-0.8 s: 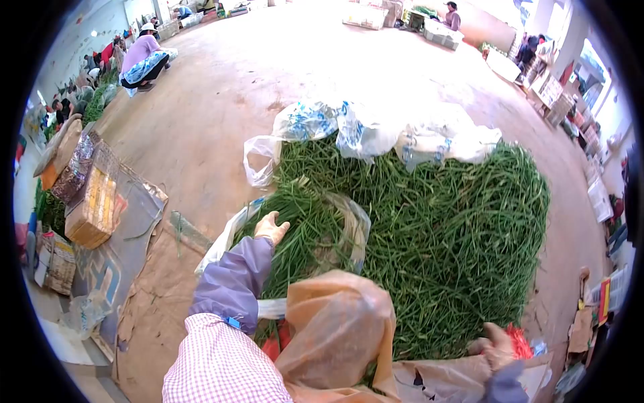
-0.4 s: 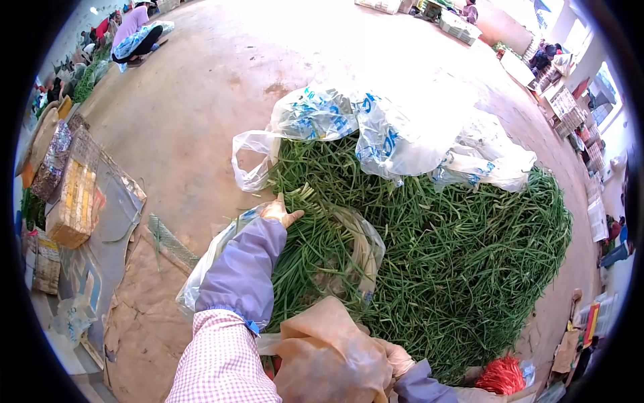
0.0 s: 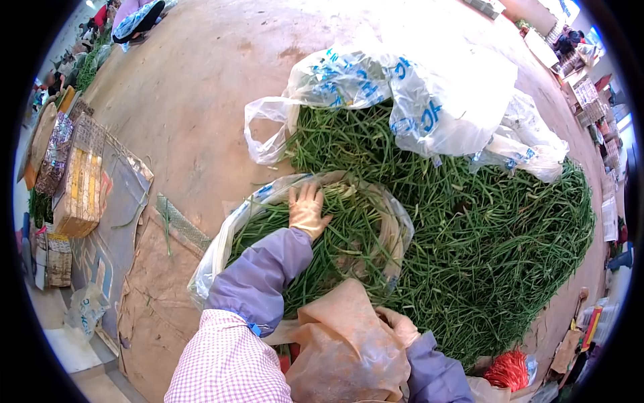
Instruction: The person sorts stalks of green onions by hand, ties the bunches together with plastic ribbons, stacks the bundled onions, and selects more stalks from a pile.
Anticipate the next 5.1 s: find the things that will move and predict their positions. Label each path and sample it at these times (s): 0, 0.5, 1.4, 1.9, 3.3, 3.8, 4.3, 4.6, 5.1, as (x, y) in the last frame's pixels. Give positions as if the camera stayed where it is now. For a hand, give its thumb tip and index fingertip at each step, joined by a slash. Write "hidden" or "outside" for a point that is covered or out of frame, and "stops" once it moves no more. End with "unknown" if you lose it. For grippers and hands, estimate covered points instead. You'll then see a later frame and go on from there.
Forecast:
bunch of green onions: hidden (316, 232) (323, 240) (320, 231) (320, 244) (315, 235) (308, 231) (310, 232) (310, 264)
left hand: (330, 219)/(321, 190) (326, 221)/(339, 182) (328, 243)/(331, 207) (325, 225)/(323, 199) (331, 253)/(332, 225) (321, 233)/(318, 208) (322, 234)/(315, 204) (322, 245)/(318, 221) (389, 65)/(371, 20)
right hand: (375, 322)/(372, 309) (359, 319)/(354, 309) (354, 321)/(353, 311) (375, 310)/(372, 302) (431, 227)/(425, 231) (480, 93)/(497, 45) (296, 241)/(323, 187) (293, 234)/(307, 205) (331, 248)/(345, 237)

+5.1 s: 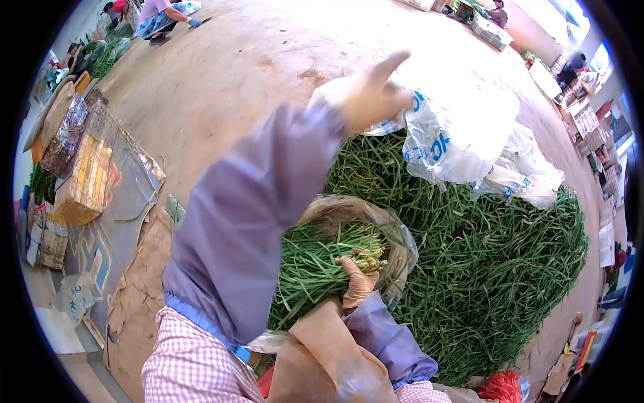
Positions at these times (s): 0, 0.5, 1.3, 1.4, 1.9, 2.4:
bunch of green onions: (322, 274) (331, 286) (406, 336) (408, 359) outside outside
left hand: (416, 103)/(402, 61) (356, 266)/(363, 266) (560, 150)/(540, 109) (540, 277)/(547, 210) (624, 227)/(600, 150) unknown
right hand: (343, 260)/(356, 251) (349, 276)/(355, 265) (499, 332)/(502, 313) (518, 348)/(523, 325) outside outside

